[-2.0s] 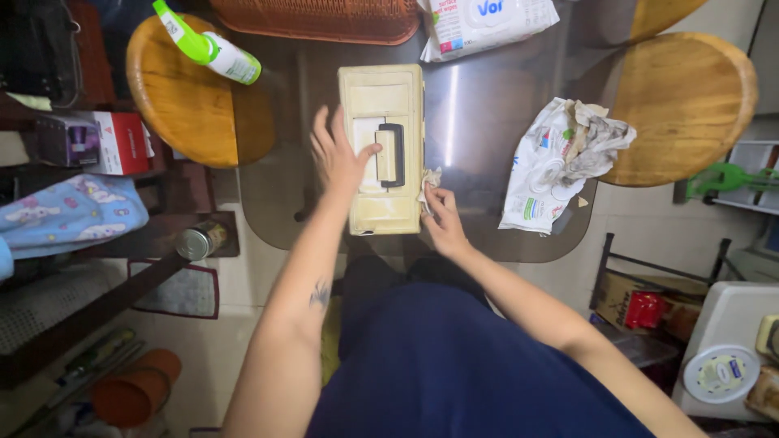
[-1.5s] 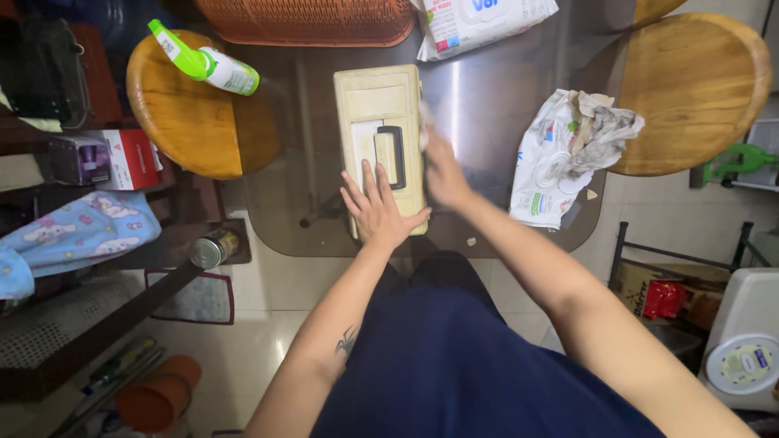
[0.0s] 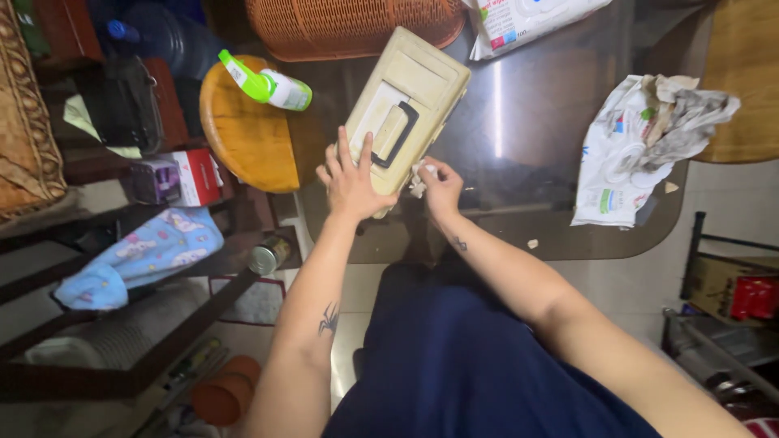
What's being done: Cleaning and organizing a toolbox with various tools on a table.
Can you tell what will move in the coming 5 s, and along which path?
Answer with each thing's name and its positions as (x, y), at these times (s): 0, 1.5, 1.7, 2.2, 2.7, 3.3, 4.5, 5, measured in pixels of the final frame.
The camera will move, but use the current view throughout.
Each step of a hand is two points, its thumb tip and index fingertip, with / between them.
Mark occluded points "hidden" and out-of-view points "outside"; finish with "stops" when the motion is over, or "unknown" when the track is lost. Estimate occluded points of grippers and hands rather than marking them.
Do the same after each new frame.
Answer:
crumpled off-white wipe: (420, 178) (400, 174) (446, 106) (410, 153) (436, 107) (463, 87) (414, 168) (408, 170)
left hand: (396, 199)/(368, 132) (374, 188)/(352, 116) (374, 190)/(353, 117) (374, 190)/(351, 117) (374, 191)/(352, 118) (377, 190)/(356, 117) (374, 191)/(350, 120) (372, 195)/(350, 124)
right hand: (419, 168)/(422, 161) (405, 171)/(405, 166) (456, 103)/(455, 100) (414, 147)/(416, 142) (436, 115)/(438, 100) (469, 86)/(470, 78) (414, 170)/(419, 164) (415, 168)/(416, 169)

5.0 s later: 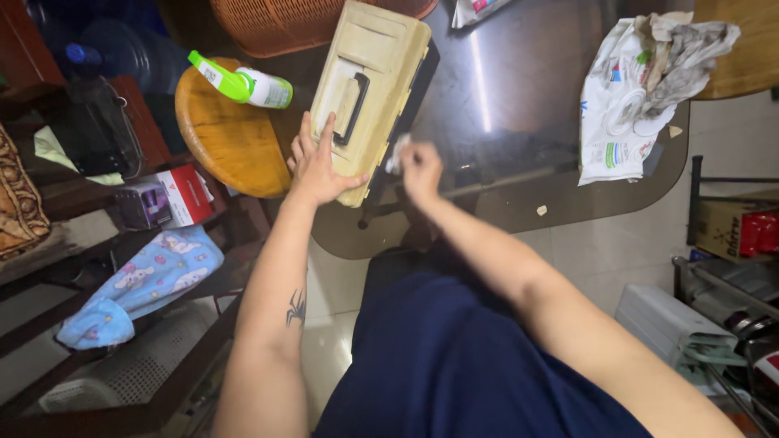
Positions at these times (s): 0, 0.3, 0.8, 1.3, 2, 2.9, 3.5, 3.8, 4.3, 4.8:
cream toolbox with black handle: (375, 101) (375, 105) (379, 103) (376, 108) (377, 113) (376, 116) (377, 119) stops
crumpled off-white wipe: (398, 153) (389, 160) (402, 127) (376, 210) (424, 95) (425, 105) (422, 130) (399, 89) (393, 103) (363, 180)
left hand: (365, 184)/(330, 113) (365, 185)/(330, 115) (367, 185)/(332, 115) (370, 187)/(333, 119) (372, 191)/(335, 123) (376, 194)/(339, 126) (388, 197)/(348, 135) (394, 194)/(347, 138) (394, 193)/(348, 138) (344, 151)/(333, 138)
right hand: (405, 149)/(406, 151) (391, 162)/(392, 161) (406, 128)/(407, 124) (377, 212)/(382, 208) (426, 101)/(426, 93) (429, 98)/(428, 87) (428, 125)/(429, 117) (413, 97)/(409, 79) (402, 118)/(392, 100) (380, 194)/(365, 180)

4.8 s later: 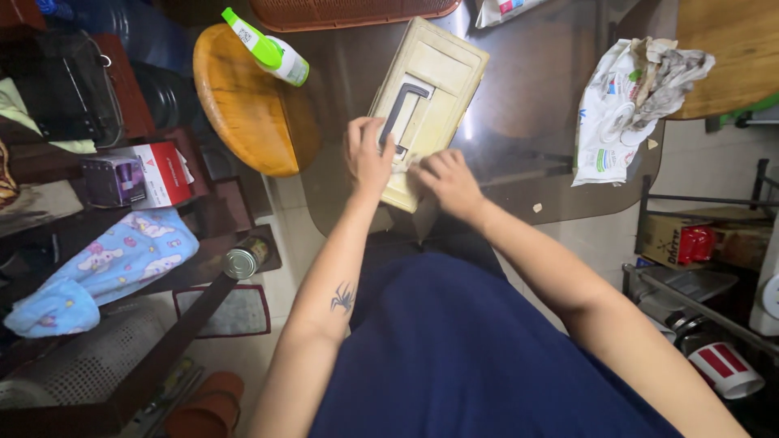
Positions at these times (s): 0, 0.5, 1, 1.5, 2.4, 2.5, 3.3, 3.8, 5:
cream toolbox with black handle: (426, 113) (418, 127) (433, 131) (444, 130) (487, 132) stops
crumpled off-white wipe: (411, 167) (426, 126) (406, 212) (475, 210) (524, 157) (520, 159) (418, 150) (400, 168) (400, 160)
left hand: (392, 137)/(383, 124) (363, 154)/(363, 135) (393, 173)/(387, 154) (427, 185)/(402, 166) (433, 138)/(421, 108) (416, 129)/(406, 95) (401, 169)/(396, 149) (398, 168)/(398, 144) (394, 168)/(397, 144)
right hand: (425, 183)/(414, 167) (437, 127)/(431, 114) (431, 223)/(416, 204) (496, 223)/(485, 210) (527, 169)/(529, 155) (524, 174)/(525, 160) (436, 156)/(419, 146) (427, 188)/(406, 170) (416, 178)/(406, 152)

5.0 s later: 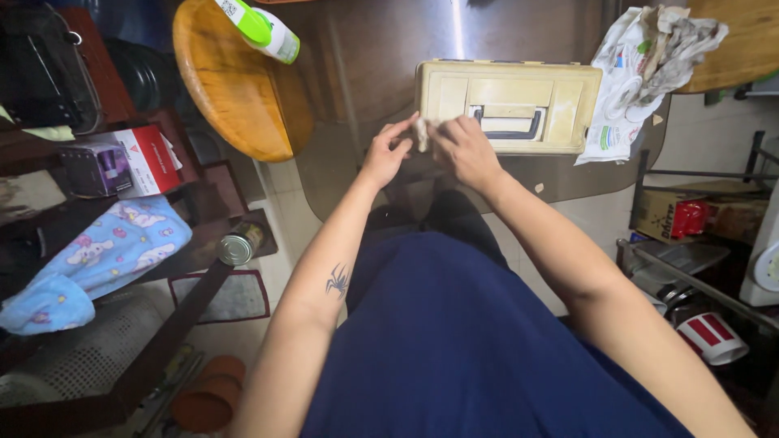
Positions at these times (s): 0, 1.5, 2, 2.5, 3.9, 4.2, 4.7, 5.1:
cream toolbox with black handle: (509, 108) (539, 109) (547, 96) (565, 47) (577, 32) (584, 29) stops
crumpled off-white wipe: (422, 133) (561, 171) (536, 156) (576, 101) (525, 101) (620, 59) (591, 62) (579, 71)
left hand: (411, 142)/(414, 117) (460, 167)/(511, 96) (467, 149)/(519, 77) (481, 101)/(520, 16) (490, 88)/outside (496, 87)/outside (499, 90)/outside (502, 90)/outside
right hand: (438, 152)/(429, 124) (566, 170)/(575, 165) (553, 144)/(563, 143) (585, 91)/(596, 89) (531, 99)/(539, 92) (623, 57)/(631, 51) (605, 51)/(613, 49) (592, 65)/(601, 62)

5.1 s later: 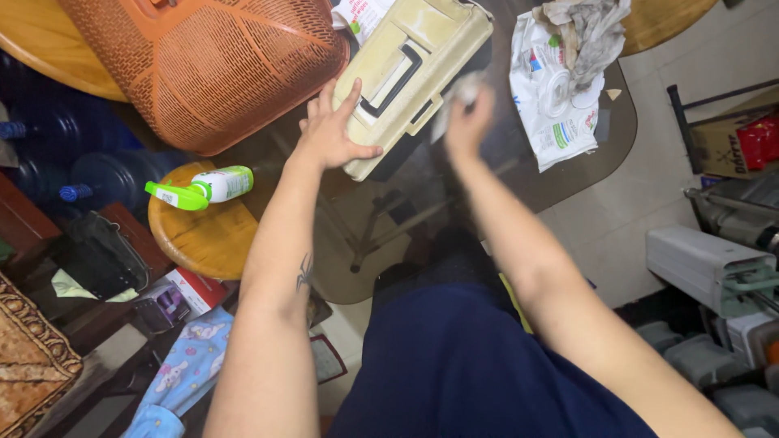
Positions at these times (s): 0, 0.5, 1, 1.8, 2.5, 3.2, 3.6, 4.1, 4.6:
cream toolbox with black handle: (411, 83) (420, 97) (412, 100) (416, 102) (414, 88) (392, 81) stops
crumpled off-white wipe: (453, 103) (436, 153) (469, 127) (373, 197) (391, 206) (441, 201) (442, 193) (400, 228) (347, 239)
left hand: (378, 162)/(359, 84) (376, 180)/(379, 99) (381, 182)/(374, 102) (381, 165)/(360, 113) (382, 186)/(357, 143) (445, 223)/(423, 202) (408, 213)/(409, 209) (391, 231)/(384, 226) (318, 248)/(324, 252)
right hand: (461, 94)/(467, 88) (438, 141)/(444, 132) (474, 113)/(481, 109) (378, 193)/(381, 180) (394, 189)/(406, 176) (448, 199)/(430, 189) (453, 171)/(445, 161) (393, 206)/(380, 200) (351, 220)/(359, 214)

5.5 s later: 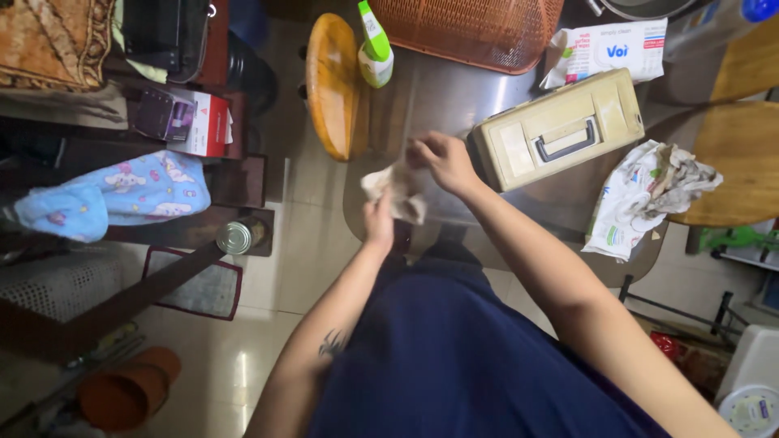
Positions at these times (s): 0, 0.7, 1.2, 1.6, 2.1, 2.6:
crumpled off-white wipe: (396, 192) (422, 208) (466, 185) stops
crumpled grey wipe: (686, 183) (686, 183) (742, 203) (695, 241) (671, 236) (687, 237)
brown-stained wipe: (666, 168) (666, 168) (666, 168) (666, 168) (666, 168) (711, 193)
left hand: (392, 188)/(396, 183) (418, 209)/(419, 196) (466, 239)/(463, 227) (604, 240)/(606, 238) (616, 220)/(619, 215) (619, 224)/(626, 213)
right hand: (416, 147)/(411, 142) (500, 228)/(504, 229) (693, 214)/(703, 224) (673, 244)/(668, 240) (704, 233)/(719, 232) (734, 208)/(736, 208)

